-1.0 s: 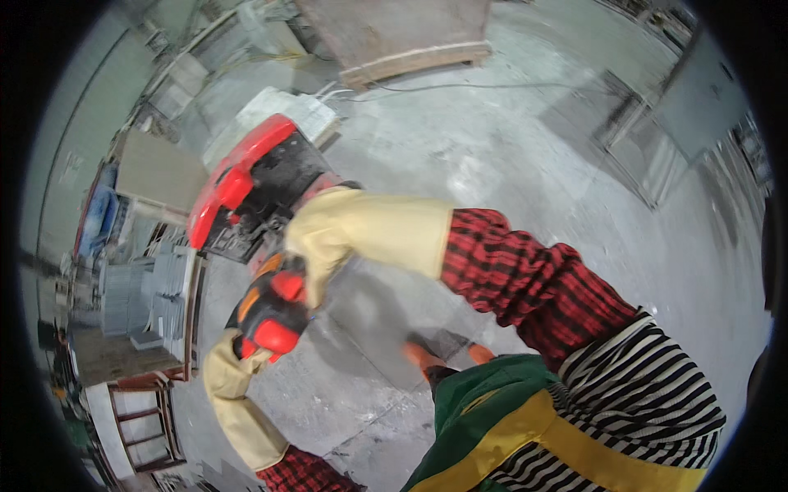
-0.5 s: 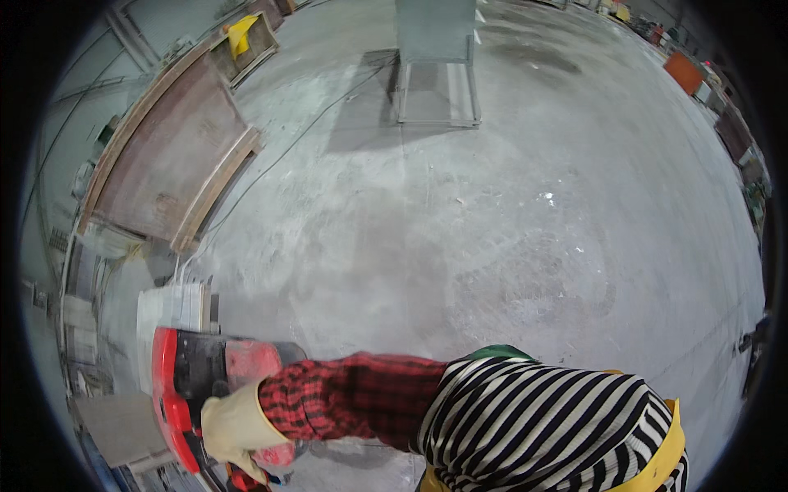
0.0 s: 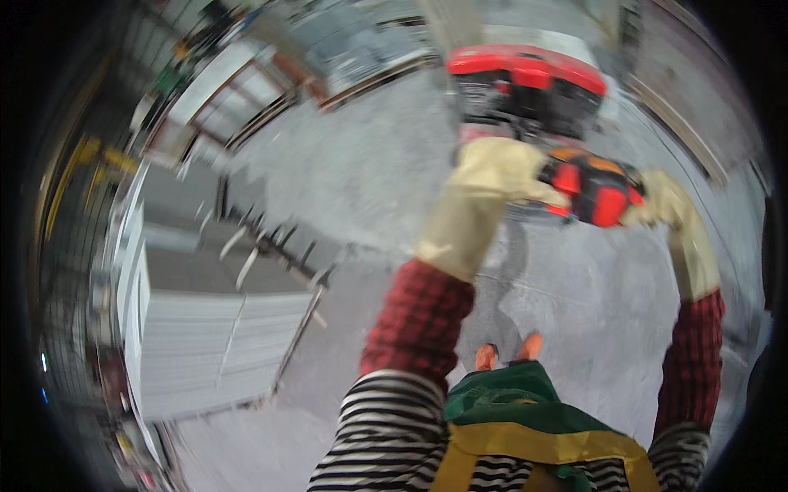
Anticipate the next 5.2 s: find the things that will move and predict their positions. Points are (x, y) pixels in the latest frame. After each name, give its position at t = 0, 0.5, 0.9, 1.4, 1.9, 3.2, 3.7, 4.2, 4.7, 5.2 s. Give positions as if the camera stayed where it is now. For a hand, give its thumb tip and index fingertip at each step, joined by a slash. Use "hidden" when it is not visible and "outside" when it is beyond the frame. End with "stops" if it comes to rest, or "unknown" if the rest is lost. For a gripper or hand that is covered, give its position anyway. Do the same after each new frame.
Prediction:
red and black electric pallet truck: (527, 113) (180, 211) (220, 117) (242, 123) (247, 192) (615, 238) (605, 403) hidden hidden hidden
left hand: (540, 206)/(510, 177) (210, 260)/(204, 249) (222, 214)/(214, 210) (241, 253)/(226, 249) (276, 367)/(250, 341) (455, 449)/(423, 427) outside unknown
right hand: (606, 211)/(610, 198) (248, 232)/(263, 202) (268, 167)/(285, 142) (303, 211)/(326, 169) (359, 344)/(359, 270) outside/(534, 416) outside unknown

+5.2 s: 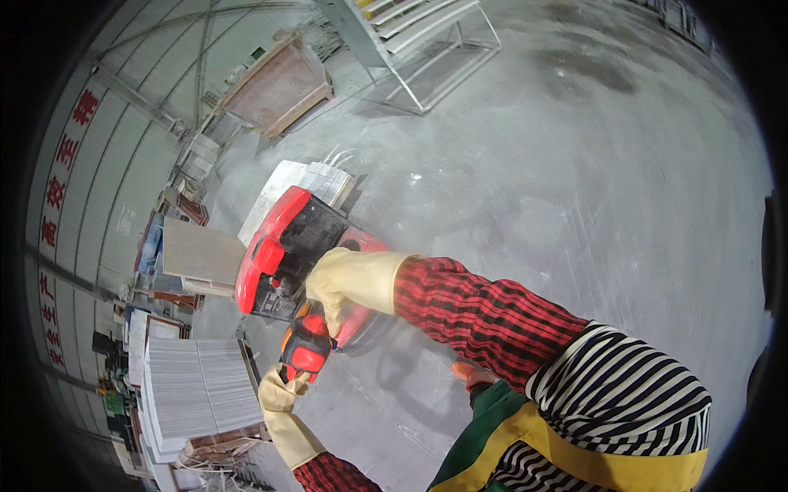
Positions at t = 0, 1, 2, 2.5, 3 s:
red and black electric pallet truck: (299, 258) (456, 346) outside (190, 447) (206, 409)
left hand: (305, 372)/(293, 369) (463, 426)/(440, 407) outside (226, 483)/(219, 476) (238, 475)/(228, 465)
right hand: (340, 333)/(332, 302) (481, 464)/(482, 440) outside (235, 480)/(237, 461) (254, 472)/(256, 446)

